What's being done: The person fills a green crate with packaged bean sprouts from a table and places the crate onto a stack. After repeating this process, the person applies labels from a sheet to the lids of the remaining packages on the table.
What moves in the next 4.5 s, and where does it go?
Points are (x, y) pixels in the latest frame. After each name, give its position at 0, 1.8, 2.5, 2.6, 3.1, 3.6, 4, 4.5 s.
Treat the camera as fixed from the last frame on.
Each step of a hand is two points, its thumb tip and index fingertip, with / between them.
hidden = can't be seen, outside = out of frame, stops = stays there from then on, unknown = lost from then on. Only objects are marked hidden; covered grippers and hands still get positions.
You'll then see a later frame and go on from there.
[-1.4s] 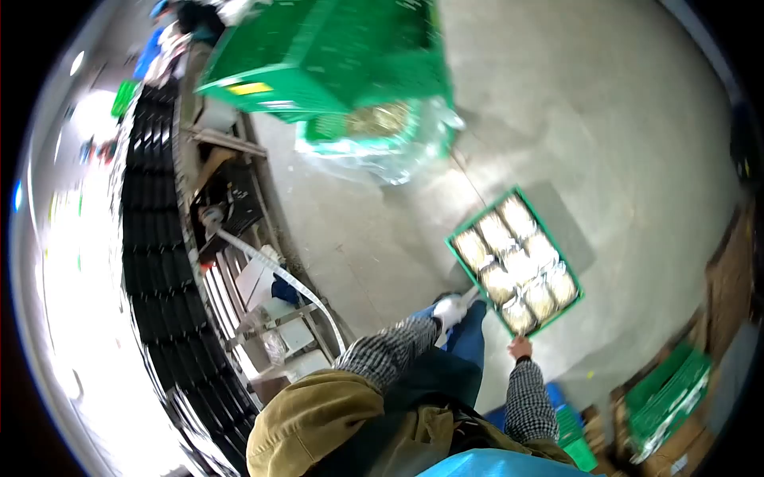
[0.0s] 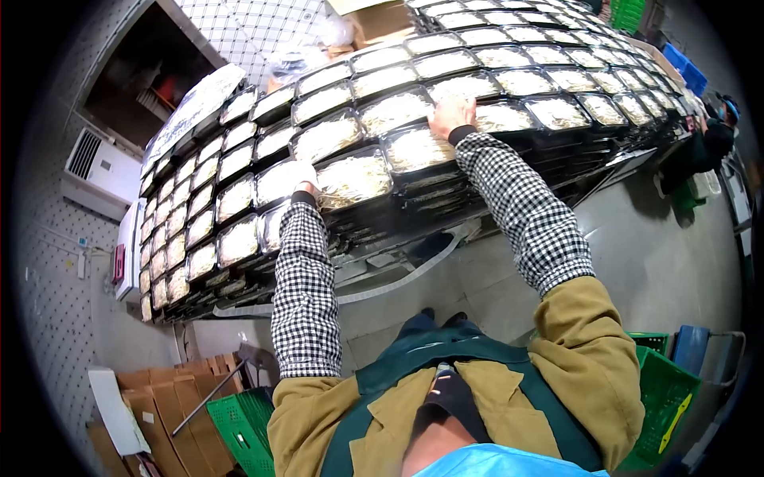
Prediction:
green plastic crate: (654, 405) (654, 405) (644, 413) (640, 416) (630, 415) stops
black tray of bean sprouts: (328, 137) (633, 400) (657, 396) (657, 396) (640, 395) (633, 394) (651, 362) (652, 367)
black tray of bean sprouts: (355, 179) (622, 399) (681, 387) (681, 387) (658, 378) (641, 379) (631, 382) (631, 371)
black tray of bean sprouts: (396, 113) (667, 428) (624, 468) (621, 468) (650, 435) (645, 435) (640, 440) (652, 409)
black tray of bean sprouts: (420, 149) (642, 441) (610, 466) (603, 469) (624, 440) (619, 436) (612, 445) (627, 418)
left hand: (306, 167)/(298, 170) (637, 378)/(637, 375) (690, 369)/(693, 368) (688, 372)/(691, 371) (657, 378)/(662, 373) (650, 382)/(652, 376) (641, 356)/(642, 348) (646, 417)/(651, 413)
right hand: (430, 109)/(442, 107) (653, 443)/(652, 445) outside outside (625, 453)/(626, 456) (623, 449)/(618, 454) (618, 454)/(615, 456) (638, 430)/(638, 429)

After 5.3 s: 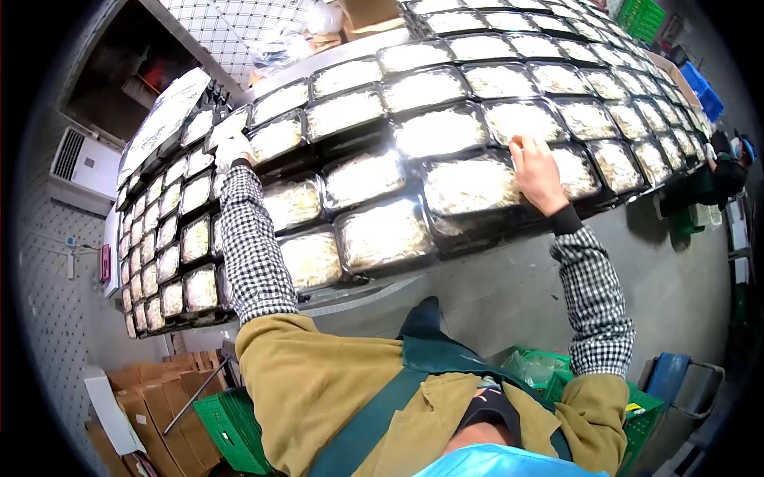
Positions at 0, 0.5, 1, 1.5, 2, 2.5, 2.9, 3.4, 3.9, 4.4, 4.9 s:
black tray of bean sprouts: (282, 101) (284, 102) (253, 104) (279, 98) (618, 227) (655, 439) (643, 462) (591, 441) hidden hidden hidden
black tray of bean sprouts: (276, 138) (281, 143) (242, 156) (259, 176) (538, 304) (623, 455) outside (557, 464) hidden hidden hidden
black tray of bean sprouts: (439, 131) (439, 131) (441, 136) (441, 137) (681, 404) outside stops
black tray of bean sprouts: (472, 185) (472, 185) (471, 195) (467, 198) (636, 454) outside stops
black tray of bean sprouts: hidden hidden hidden hidden hidden hidden hidden hidden hidden (213, 152) (222, 136)
left hand: (242, 134)/(232, 134) (248, 120)/(239, 124) (216, 101)/(207, 110) (218, 91)/(205, 95) (637, 226)/(606, 195) (672, 443)/(669, 437) (647, 455)/(643, 452) (610, 426)/(613, 421) (603, 463)/(606, 458) (235, 139)/(227, 138) (192, 150)/(194, 147)
right hand: (515, 149)/(518, 146) (479, 140)/(495, 146) (486, 146)/(500, 155) (489, 141)/(495, 145) (669, 442)/(670, 445) outside outside outside (605, 449)/(605, 447) (545, 204)/(545, 198) (440, 55)/(455, 56)

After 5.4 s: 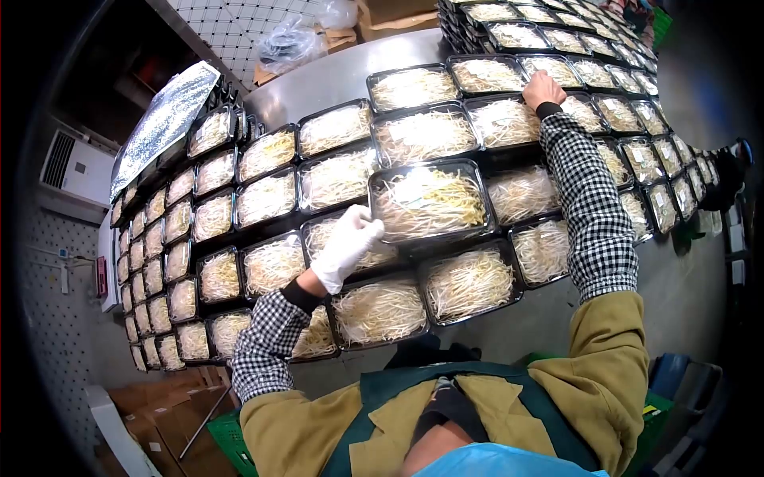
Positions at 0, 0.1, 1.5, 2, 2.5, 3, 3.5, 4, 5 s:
black tray of bean sprouts: (430, 200) (436, 200) (455, 243) (646, 433) (629, 440) (633, 431) stops
black tray of bean sprouts: (424, 136) (424, 136) (553, 170) (682, 409) (650, 429) stops
black tray of bean sprouts: (487, 75) (484, 74) (663, 199) outside outside stops
black tray of bean sprouts: (505, 122) (501, 120) (671, 356) outside outside (610, 440) hidden hidden hidden
black tray of bean sprouts: hidden hidden hidden hidden hidden hidden (195, 186) (207, 135) (481, 156)
left hand: (379, 222)/(375, 223) (381, 201)/(367, 197) (487, 161)/(447, 138) (694, 420)/(696, 407) (663, 433)/(663, 425) (649, 429)/(657, 424) (281, 206)/(273, 200) (220, 148)/(211, 148) (439, 147)/(429, 157)
right hand: (530, 83)/(538, 82) (523, 80)/(533, 85) (708, 298)/(708, 296) outside outside (620, 445)/(621, 443) (676, 358)/(680, 347) (631, 219)/(639, 213) (628, 180)/(637, 188)

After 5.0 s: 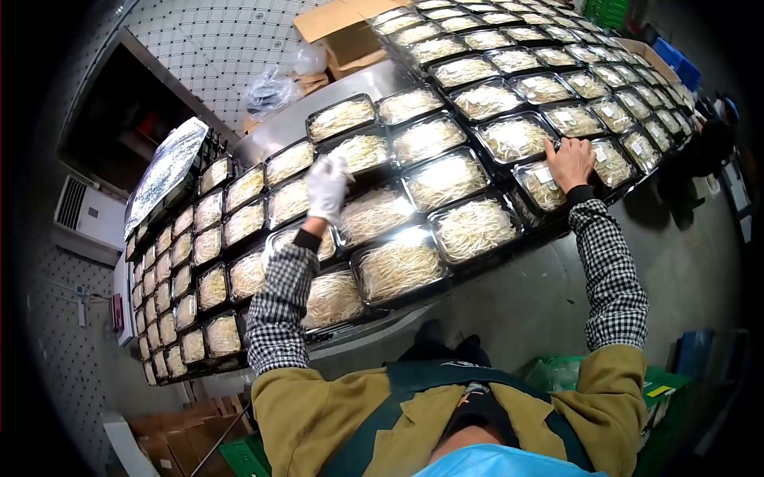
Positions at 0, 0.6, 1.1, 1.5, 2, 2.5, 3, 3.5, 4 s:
black tray of bean sprouts: (341, 118) (340, 118) (385, 64) (685, 297) (668, 459) (656, 451) hidden hidden hidden
black tray of bean sprouts: (357, 153) (351, 157) (367, 142) (654, 356) outside (636, 471) hidden hidden hidden
black tray of bean sprouts: (514, 138) (510, 141) (634, 218) outside outside outside stops
black tray of bean sprouts: (543, 185) (539, 194) (621, 313) outside outside outside hidden hidden hidden
left hand: (341, 156)/(342, 167) (318, 150)/(310, 145) (373, 64)/(363, 57) (703, 305)/(700, 286) (680, 450)/(678, 446) (642, 475)/(641, 471) (645, 265)/(645, 249) (438, 75)/(421, 89) (426, 57)/(418, 66)
right hand: (546, 142)/(563, 149) (559, 145)/(569, 152) (686, 290)/(689, 293) unknown

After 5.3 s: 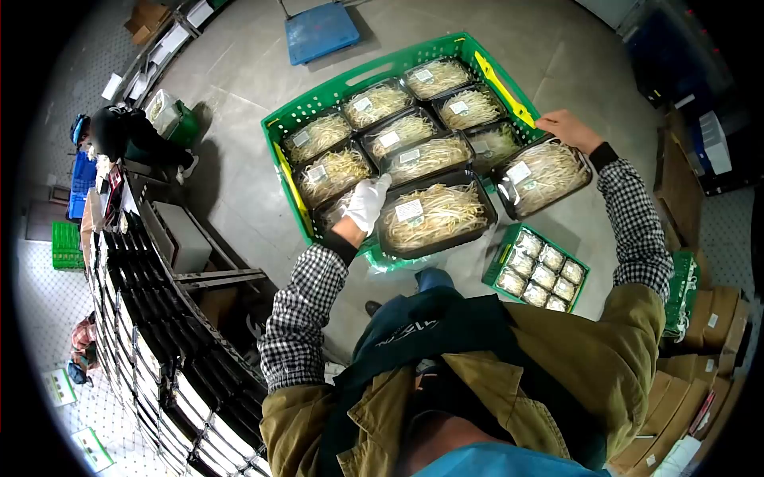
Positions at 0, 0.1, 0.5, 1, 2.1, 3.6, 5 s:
black tray of bean sprouts: (427, 159) (433, 159) (435, 181) (435, 181) (435, 181) (435, 181) hidden
black tray of bean sprouts: (436, 216) (442, 214) (352, 197) (364, 155) stops
black tray of bean sprouts: (543, 175) (556, 174) (515, 149) (312, 116) hidden (332, 117) (332, 117)
black tray of bean sprouts: hidden hidden hidden hidden (172, 439) (392, 86) hidden
black tray of bean sprouts: hidden hidden hidden hidden (190, 422) (422, 127) hidden
black tray of bean sprouts: hidden hidden hidden hidden (155, 360) (464, 64) (464, 64)
black tray of bean sprouts: hidden hidden hidden hidden (160, 341) (491, 100) (491, 100)
left hand: (388, 177)/(385, 189) (402, 181)/(396, 192) (315, 143)/(317, 150) (231, 175)/(215, 165) (186, 454)/(192, 454) (360, 99)/(353, 103) outside
right hand: (538, 122)/(545, 127) (548, 117)/(554, 123) (495, 88)/(494, 96) (350, 114)/(353, 108) (133, 356)/(130, 348) (473, 72)/(477, 55) (134, 390)/(131, 386)

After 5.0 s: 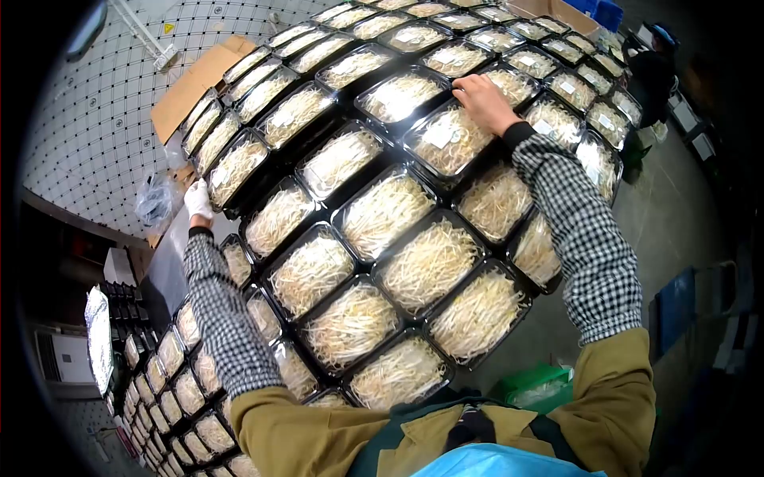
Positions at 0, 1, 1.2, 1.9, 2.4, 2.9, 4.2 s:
green plastic crate: (610, 467) (610, 467) (610, 467) (610, 467) (610, 467) (610, 467) outside
black tray of bean sprouts: (401, 97) (448, 103) (618, 246) outside stops
black tray of bean sprouts: (451, 140) (518, 207) (638, 376) outside outside stops
black tray of bean sprouts: (216, 141) hidden hidden (620, 472) outside stops
black tray of bean sprouts: (238, 168) hidden hidden outside outside (452, 368) hidden
left hand: (199, 177)/(203, 180) (282, 144)/(277, 137) (314, 122)/(304, 114) outside/(625, 474) outside (438, 389)/(427, 375) (621, 467)/(618, 461)
right hand: (457, 94)/(460, 88) (537, 138)/(543, 143) (690, 338)/(695, 327) outside outside outside outside

